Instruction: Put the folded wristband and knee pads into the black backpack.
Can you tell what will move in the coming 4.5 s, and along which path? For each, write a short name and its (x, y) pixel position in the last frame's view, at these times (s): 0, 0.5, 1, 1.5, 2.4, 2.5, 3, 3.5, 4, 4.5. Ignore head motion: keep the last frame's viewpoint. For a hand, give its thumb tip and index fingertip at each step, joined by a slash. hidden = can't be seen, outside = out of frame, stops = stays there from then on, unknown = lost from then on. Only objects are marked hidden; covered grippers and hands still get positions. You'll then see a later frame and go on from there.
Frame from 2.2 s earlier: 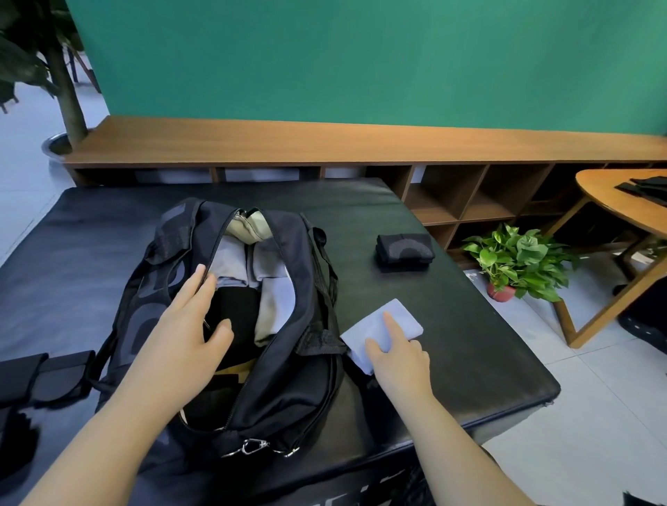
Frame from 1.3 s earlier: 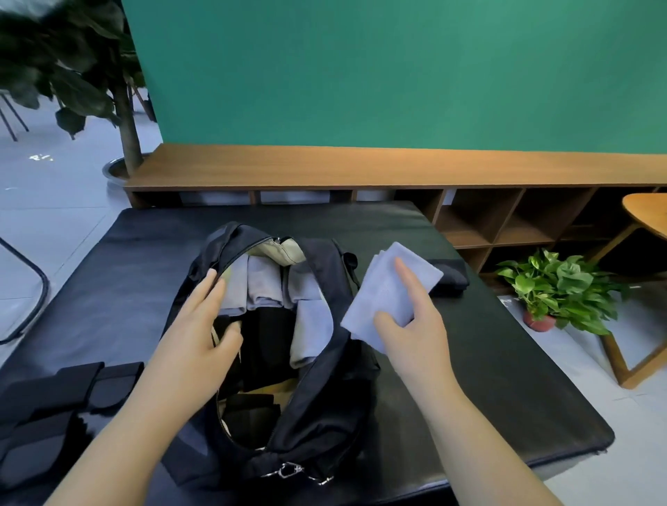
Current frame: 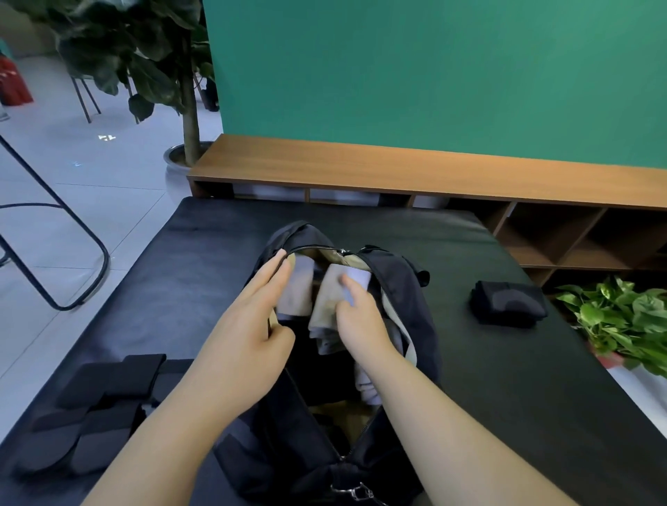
black duffel backpack: (333, 365) (331, 346) (331, 342) (331, 344) (342, 357) (341, 355) (354, 344) (355, 335) (353, 336) (356, 359)
folded light blue-gray fabric pad: (339, 297) (345, 262) (336, 278) (324, 276) (330, 278) stops
folded black knee pad: (509, 303) (509, 303) (509, 303) (509, 303) (509, 303) (509, 303) (509, 303) (509, 299) (506, 307) (474, 343)
left hand: (277, 328)/(291, 256) (282, 326)/(305, 254) (280, 325)/(299, 254) (277, 333)/(300, 257) (300, 326)/(313, 259) (304, 323)/(317, 256) (334, 316)/(336, 254) (346, 317)/(354, 259) (344, 319)/(352, 263) (341, 320)/(345, 263)
right hand: (344, 305)/(341, 272) (358, 261)/(358, 227) (343, 283)/(334, 256) (325, 274)/(324, 254) (361, 286)/(347, 272) (386, 288)/(368, 280) (472, 293)/(478, 277) (468, 307)/(489, 277) (479, 316)/(476, 300) (448, 368)/(443, 343)

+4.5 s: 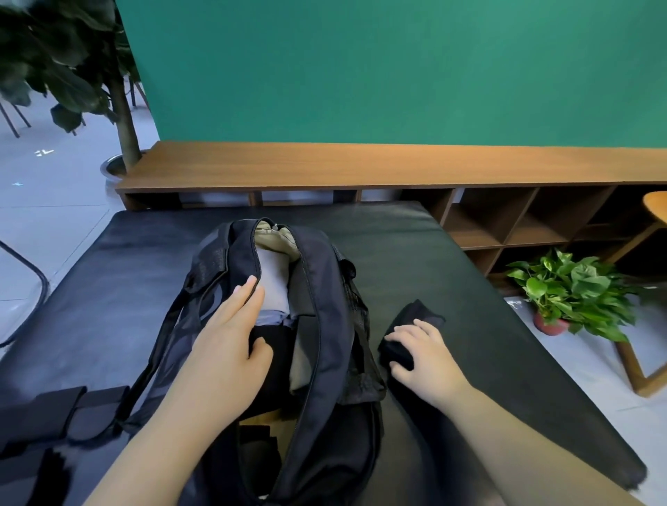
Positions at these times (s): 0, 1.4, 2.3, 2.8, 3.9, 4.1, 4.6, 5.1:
black duffel backpack: (276, 365) (266, 385) (254, 392) (253, 383) (247, 380) (258, 377) (270, 385) (344, 378)
folded black knee pad: (411, 331) (395, 333) (275, 323) (200, 355) (215, 367) stops
left hand: (259, 328)/(260, 268) (209, 359)/(212, 287) (168, 389)/(186, 293) (136, 395)/(155, 298) (150, 392)/(158, 298) (171, 382)/(115, 298) (198, 365)/(209, 345) (284, 288)/(283, 289)
right hand: (389, 358)/(384, 334) (388, 360)/(379, 332) (284, 332)/(251, 303) (204, 380)/(181, 339) (229, 350)/(224, 327) (319, 325)/(336, 297) (369, 309)/(383, 334) (437, 350)/(466, 385)

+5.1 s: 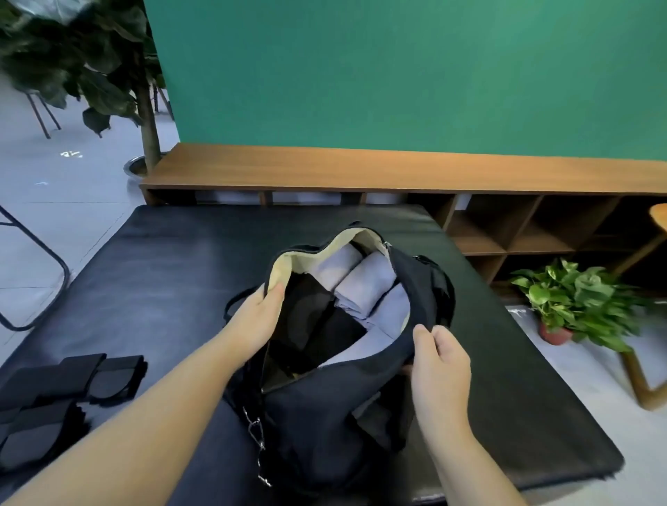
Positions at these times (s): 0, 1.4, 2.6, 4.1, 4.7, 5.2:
black duffel backpack: (336, 355) (354, 348) stops
small black wristband with rounded tab: (116, 378) (116, 378) (116, 378) (123, 383) (56, 443) (113, 446)
folded black wristband with rounded tab: (39, 435) (39, 435) (39, 435) (39, 435) (59, 465) hidden
folded black wristband with rounded tab: outside outside outside outside outside (36, 453)
left hand: (284, 269)/(285, 273) (246, 449)/(263, 404) (39, 433)/outside (1, 452)/outside (24, 456)/outside (60, 454)/(48, 425)
right hand: (419, 329)/(441, 357) (253, 394)/(305, 413) (118, 425)/(114, 408) (118, 390)/(113, 374) (45, 436)/(63, 432) (99, 443)/(133, 392)

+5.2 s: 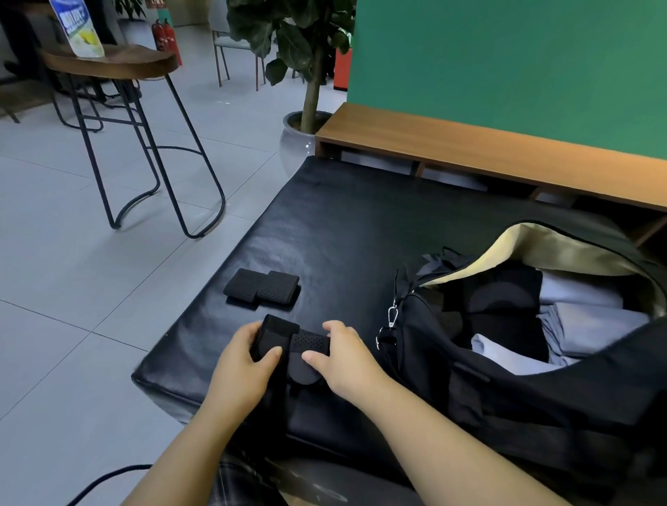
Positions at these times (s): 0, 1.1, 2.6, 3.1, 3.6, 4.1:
black duffel backpack: (537, 349) (537, 349) (546, 353) (545, 349) (548, 357) (548, 357)
small black wristband with rounded tab: (308, 355) (559, 293) (445, 316) hidden hidden hidden
folded black wristband with rounded tab: (274, 338) (503, 295) (443, 316) hidden hidden hidden
left hand: (278, 346)/(270, 319) (464, 305)/(481, 288) (429, 346)/(452, 345) (416, 331)/(457, 334) (360, 323)/(383, 314) (288, 312)/(269, 271)
right hand: (304, 348)/(323, 317) (526, 306)/(551, 288) (441, 313)/(463, 295) (442, 329)/(433, 309) (415, 310)/(401, 297) (354, 325)/(338, 304)

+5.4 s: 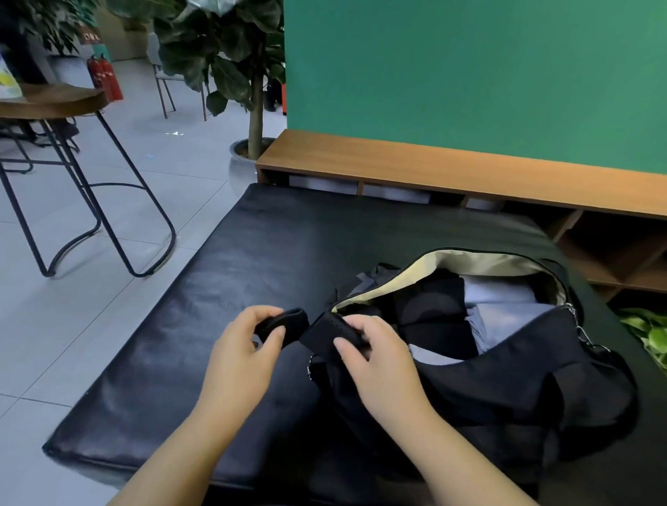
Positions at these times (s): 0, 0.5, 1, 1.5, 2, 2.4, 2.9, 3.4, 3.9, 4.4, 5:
black duffel backpack: (474, 360) (474, 360) (472, 363) (468, 365) (460, 366) (445, 364) (442, 364) (450, 344) (420, 313) (408, 351) (397, 349)
folded black rectangular wristband: (331, 336) (411, 314) (387, 344) hidden hidden hidden hidden hidden hidden hidden hidden
folded black rectangular wristband: (282, 326) (398, 313) hidden hidden hidden hidden hidden hidden hidden hidden hidden
left hand: (279, 326)/(284, 314) (378, 322)/(391, 310) (367, 356)/(377, 365) (376, 327)/(378, 332) (360, 317)/(354, 294) (370, 312)/(365, 287) (363, 321)/(365, 288) (367, 264)/(375, 232) (294, 204)/(320, 187) (318, 244)/(361, 228) (548, 302)/(545, 293)
right hand: (335, 336)/(330, 320) (406, 317)/(407, 302) (390, 348)/(389, 330) (412, 350)/(398, 344) (495, 317)/(472, 308) (568, 309)/(543, 296) (567, 322)/(558, 296) (603, 286)/(561, 262) (610, 276)/(572, 261) (552, 295)/(576, 288) (552, 321)/(566, 294)

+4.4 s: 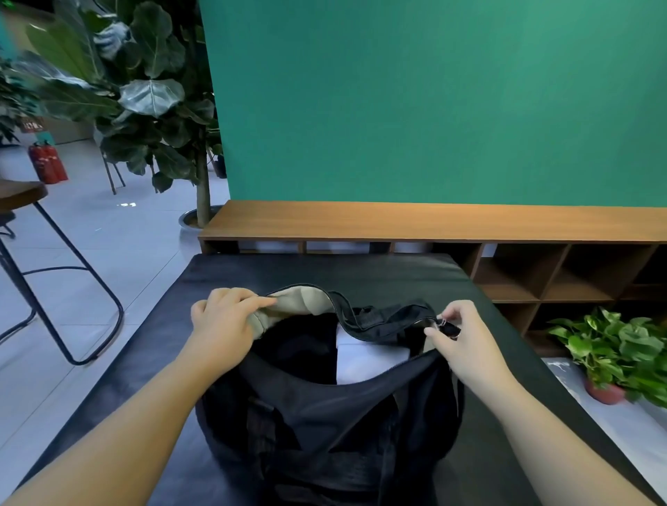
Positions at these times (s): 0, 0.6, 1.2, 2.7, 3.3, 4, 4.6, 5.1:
black duffel backpack: (331, 396) (328, 394) (320, 378) (325, 393) (323, 393) (318, 399) (324, 395) (319, 381)
left hand: (236, 313)/(274, 293) (412, 336)/(418, 327) (438, 328)/(429, 337) (368, 326)/(370, 330) (322, 324)/(323, 327) (196, 323)/(200, 323) (226, 322)/(222, 289) (255, 330)/(258, 326)
right hand: (429, 327)/(442, 320) (434, 349)/(435, 326) (444, 343)/(441, 322) (458, 341)/(447, 324) (387, 330)/(380, 326) (395, 340)/(389, 338) (398, 346)/(392, 343) (388, 324)/(383, 317)

